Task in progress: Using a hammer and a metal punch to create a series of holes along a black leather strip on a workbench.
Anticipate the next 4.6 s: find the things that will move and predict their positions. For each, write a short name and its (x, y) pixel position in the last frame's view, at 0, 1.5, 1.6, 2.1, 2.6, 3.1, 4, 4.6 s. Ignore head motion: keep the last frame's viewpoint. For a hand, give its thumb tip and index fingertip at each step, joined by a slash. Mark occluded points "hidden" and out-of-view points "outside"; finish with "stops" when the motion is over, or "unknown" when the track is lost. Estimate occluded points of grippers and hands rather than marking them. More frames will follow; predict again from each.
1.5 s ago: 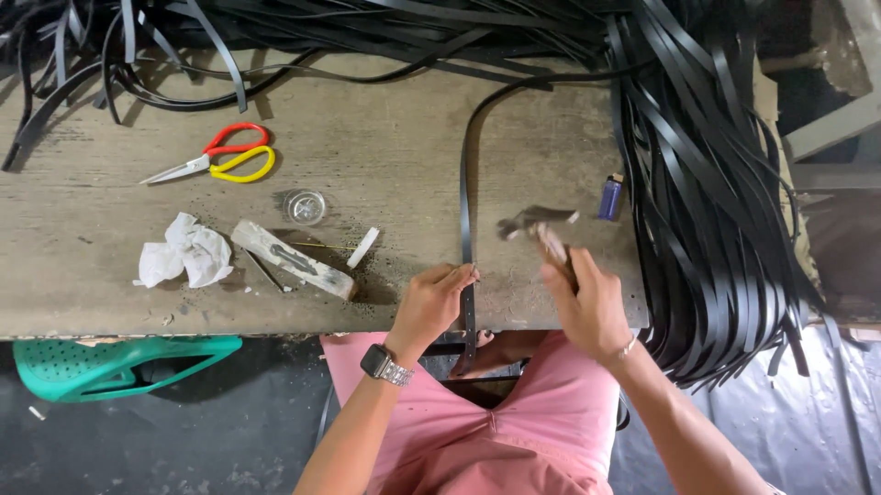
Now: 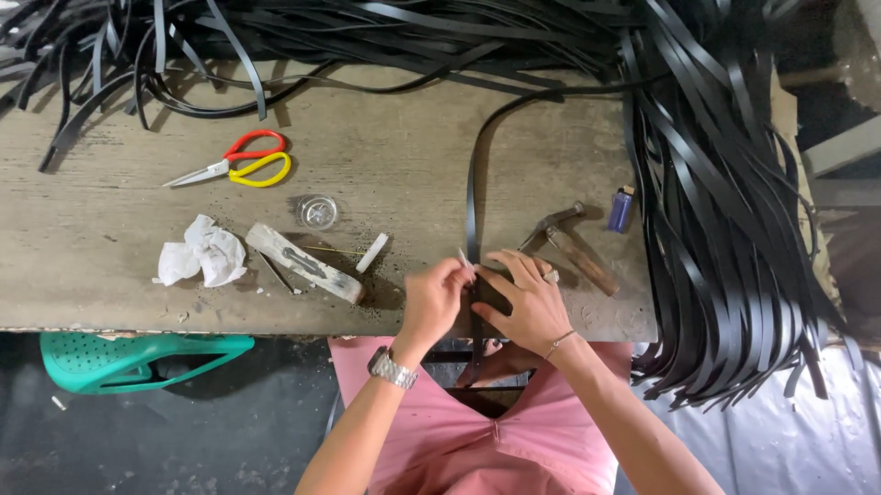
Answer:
wooden-handled hammer: (570, 247) (560, 237) (547, 247) (518, 258) (554, 226) (570, 236) stops
thin metal punch: (465, 263) (476, 266) (477, 264) (478, 270) (478, 263) (410, 249) (455, 335) (491, 351)
black leather strip: (471, 209) (471, 209) (471, 209) (471, 209) (471, 209) (471, 209) (459, 258) (500, 239)
left hand: (471, 269)/(472, 275) (476, 267)/(478, 271) (478, 269)/(479, 271) (476, 271)/(479, 271) (477, 268)/(481, 271) (430, 261)/(446, 273) (455, 336)/(469, 339) (494, 349)/(504, 352)
right hand: (472, 306)/(479, 271) (560, 256)/(577, 267) (541, 275)/(559, 280) (519, 288)/(541, 291) (556, 254)/(562, 228) (474, 294)/(475, 260) (479, 396)/(457, 396) (509, 298)/(487, 286)

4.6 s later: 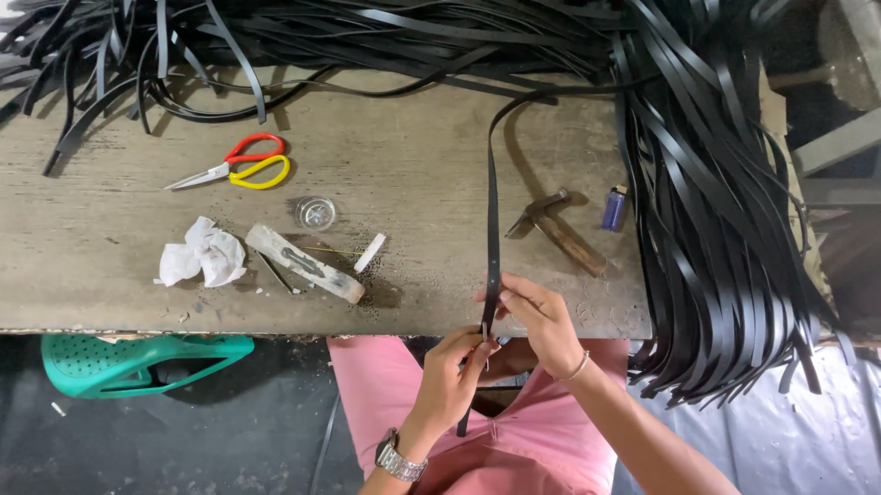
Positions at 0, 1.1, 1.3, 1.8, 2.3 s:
thin metal punch: (486, 346) (486, 317) (474, 267) (481, 273) (492, 281)
black leather strip: (493, 234) (519, 214) (538, 202) (574, 170) (608, 176)
left hand: (488, 343)/(499, 347) (487, 310)/(498, 320) (478, 276)/(471, 283) (567, 290)/(577, 267) (408, 108)/(389, 111)
right hand: (503, 293)/(481, 282) (535, 293)/(512, 234) (573, 281)/(543, 225) (578, 302)/(552, 306) (842, 240)/(836, 280)

